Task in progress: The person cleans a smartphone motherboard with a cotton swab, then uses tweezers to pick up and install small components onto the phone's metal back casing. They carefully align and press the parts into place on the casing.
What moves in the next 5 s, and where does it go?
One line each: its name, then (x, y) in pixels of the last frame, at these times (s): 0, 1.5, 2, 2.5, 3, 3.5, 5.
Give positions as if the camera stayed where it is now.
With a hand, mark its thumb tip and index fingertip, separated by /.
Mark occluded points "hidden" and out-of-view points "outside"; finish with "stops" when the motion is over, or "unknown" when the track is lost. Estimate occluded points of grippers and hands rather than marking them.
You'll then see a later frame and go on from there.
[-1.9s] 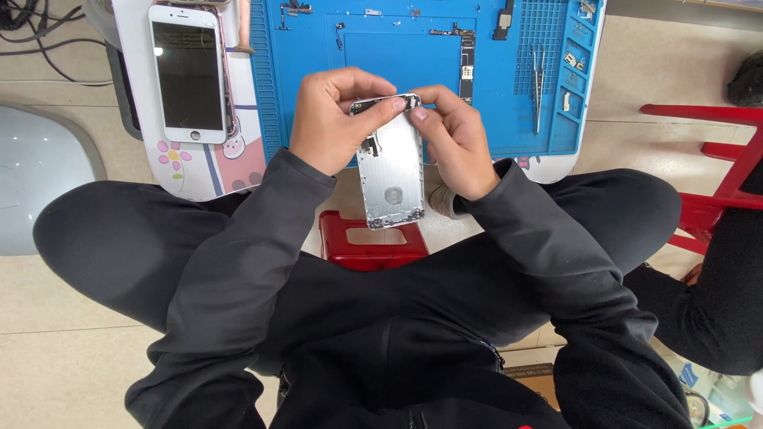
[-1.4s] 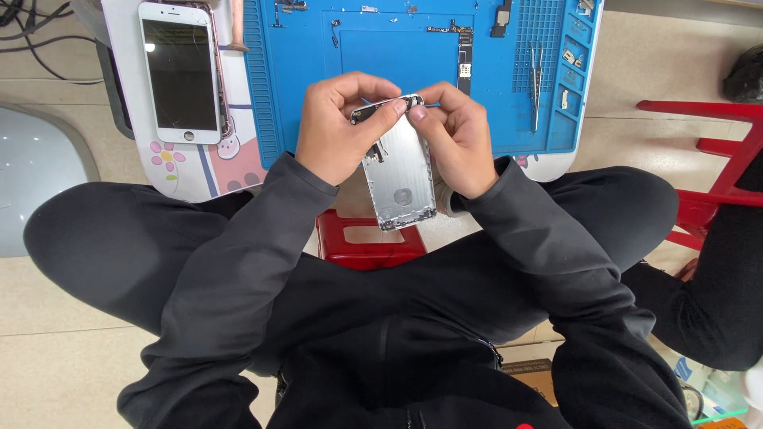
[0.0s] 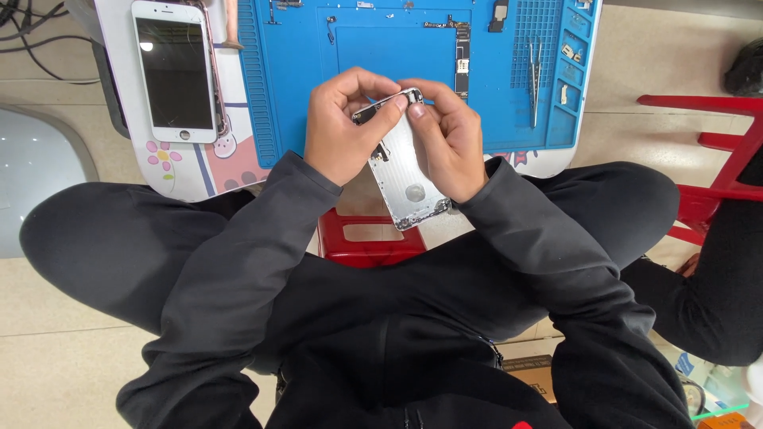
left hand: (403, 98)/(399, 93) (401, 103)/(395, 104) (402, 102)/(395, 103) (400, 103)/(398, 99) (402, 104)/(405, 92) (403, 104)/(404, 94) (406, 101)/(415, 89)
right hand: (414, 108)/(399, 84) (410, 113)/(398, 95) (410, 112)/(398, 91) (412, 109)/(401, 92) (417, 106)/(408, 92) (416, 106)/(408, 93) (433, 104)/(422, 87)

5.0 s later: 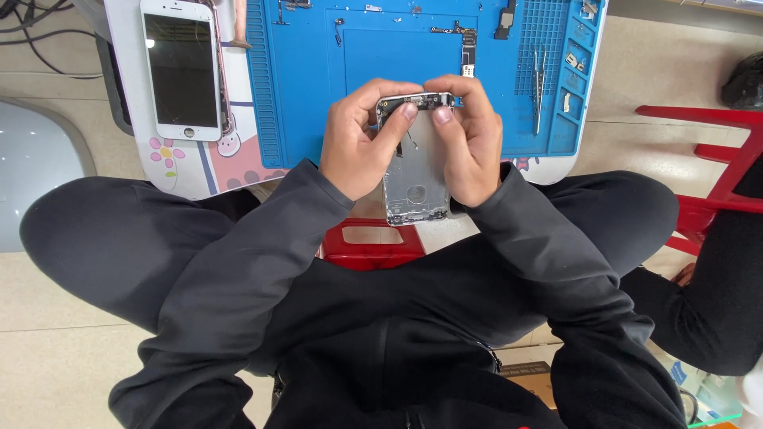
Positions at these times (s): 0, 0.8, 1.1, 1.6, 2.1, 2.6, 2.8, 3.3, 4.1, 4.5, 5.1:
silver phone back casing: (415, 160) (418, 162) (417, 162) (418, 159) (410, 162) (408, 167) (410, 171) (409, 174) (407, 173) (403, 164) (400, 162)
left hand: (413, 105)/(422, 94) (410, 113)/(428, 100) (401, 110)/(426, 101) (401, 105)/(426, 96) (415, 107)/(425, 91) (416, 115)/(423, 106) (415, 116)/(425, 110) (409, 119)/(422, 114) (409, 114)/(422, 107) (403, 100)/(414, 91) (398, 92)/(408, 84)
right hand: (440, 109)/(429, 92) (440, 107)/(446, 94) (447, 109)/(455, 97) (445, 105)/(444, 94) (442, 110)/(430, 94) (434, 118)/(434, 104) (438, 114)/(441, 106) (435, 118)/(442, 116) (433, 118)/(440, 110) (434, 112)/(426, 92) (428, 114)/(426, 77)

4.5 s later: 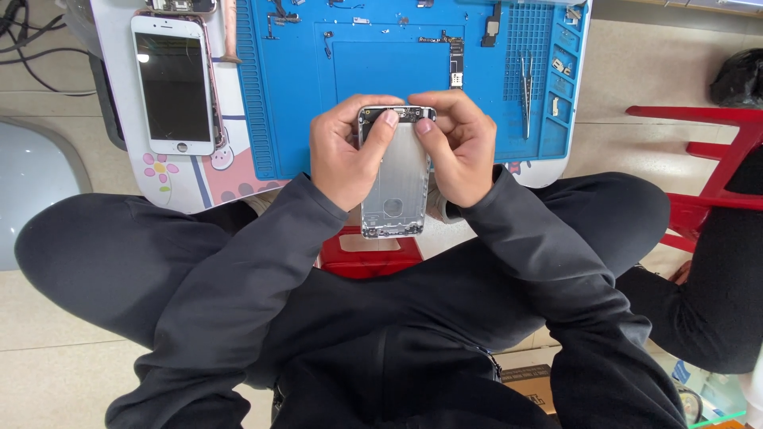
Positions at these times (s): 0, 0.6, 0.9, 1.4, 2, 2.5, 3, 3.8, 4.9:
silver phone back casing: (395, 173) (392, 171) (387, 159) (387, 165) (406, 187) (386, 183) (381, 188) (374, 179) (368, 179)
left hand: (392, 110)/(403, 102) (387, 103)/(397, 95) (384, 99)/(395, 90) (389, 112)/(402, 100) (414, 182)/(418, 180) (397, 133)/(401, 139) (409, 144)/(404, 152) (384, 125)/(386, 154) (400, 130)/(377, 160)
right hand: (423, 120)/(415, 102) (418, 123)/(415, 87) (411, 121)/(412, 104) (424, 119)/(421, 100) (433, 177)/(449, 184) (416, 141)/(414, 121) (416, 138)/(414, 134) (415, 131)/(410, 126) (410, 136)/(402, 132)

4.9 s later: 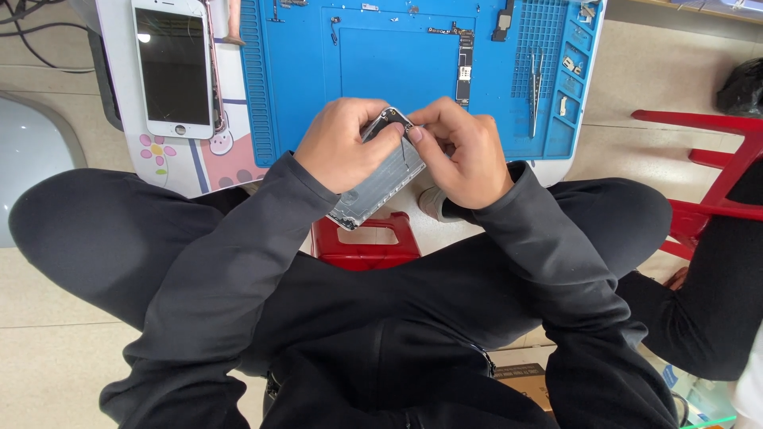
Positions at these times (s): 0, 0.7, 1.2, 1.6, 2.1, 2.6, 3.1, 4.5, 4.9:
silver phone back casing: (372, 170) (369, 169) (374, 142) (369, 117) (364, 93) (360, 71) (368, 76) stops
metal tweezers: (535, 94) (535, 94) (535, 94) (535, 94) (535, 94) (535, 94) (543, 85) (406, 143) (384, 117)
left hand: (408, 121)/(382, 151) (387, 106)/(370, 147) (403, 120)/(402, 91) (428, 158)/(428, 69) (403, 129)/(412, 100) (399, 112)/(408, 79) (404, 119)/(416, 83) (371, 124)/(372, 118) (321, 83)/(320, 72)
right hand: (417, 127)/(409, 124) (416, 126)/(408, 123) (428, 107)/(421, 109) (442, 93)/(435, 92) (476, 73)/(459, 64) (578, 79)/(567, 77) (541, 89)/(549, 102) (386, 140)/(385, 125) (362, 119)/(364, 119)

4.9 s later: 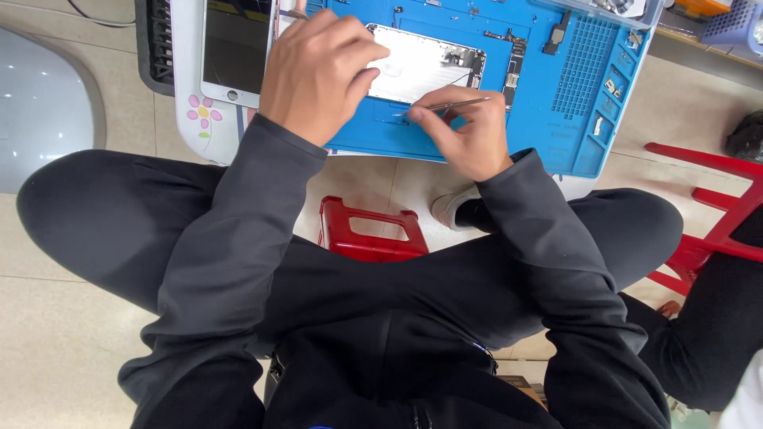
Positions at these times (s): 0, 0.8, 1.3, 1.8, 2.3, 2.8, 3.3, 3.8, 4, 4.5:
metal tweezers: (444, 107) (419, 106) (427, 104) (427, 106) (428, 106) (423, 105) (423, 106) (540, 99) (580, 108) (593, 121)
small metal bracket: (398, 117) hidden hidden hidden hidden hidden hidden (435, 96) (455, 105) (445, 116)
left hand: (377, 67)/(381, 55) (382, 73)/(387, 71) (382, 74)/(388, 69) (382, 73)/(389, 72) (391, 77)/(390, 74) (391, 76)/(390, 71) (390, 72)/(389, 66) (437, 83)/(439, 75) (468, 114)/(468, 94) (482, 116)/(484, 116)
right hand: (413, 108)/(413, 108) (392, 112)/(393, 109) (400, 109)/(401, 108) (400, 112)/(400, 110) (400, 111)/(399, 111) (396, 110)/(395, 105) (393, 110)/(393, 107) (482, 87)/(470, 106) (510, 96)/(498, 106) (517, 111)/(502, 120)

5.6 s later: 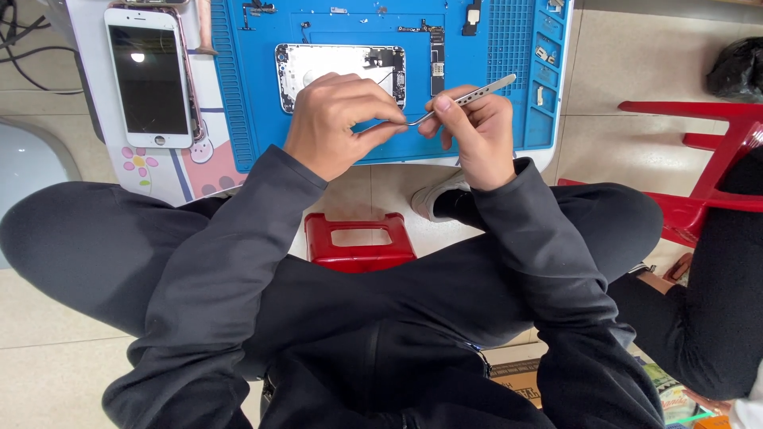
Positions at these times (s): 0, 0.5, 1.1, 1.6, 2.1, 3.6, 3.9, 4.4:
metal tweezers: (464, 100) (465, 101) (447, 102) (447, 105) (446, 104) (435, 104) (436, 105) (440, 101)
small metal bracket: (407, 124) (412, 101) (400, 99) stops
left hand: (409, 127)/(402, 120) (388, 123)/(383, 106) (386, 130)/(382, 103) (379, 121)/(385, 93) (391, 116)/(388, 97) (388, 110)/(385, 96) (389, 110)/(386, 98) (382, 105)/(387, 93)
right hand: (439, 97)/(424, 119) (437, 95)/(429, 110) (420, 96)/(414, 100) (417, 98)/(412, 99) (419, 99)/(413, 101) (410, 102)/(408, 98) stops

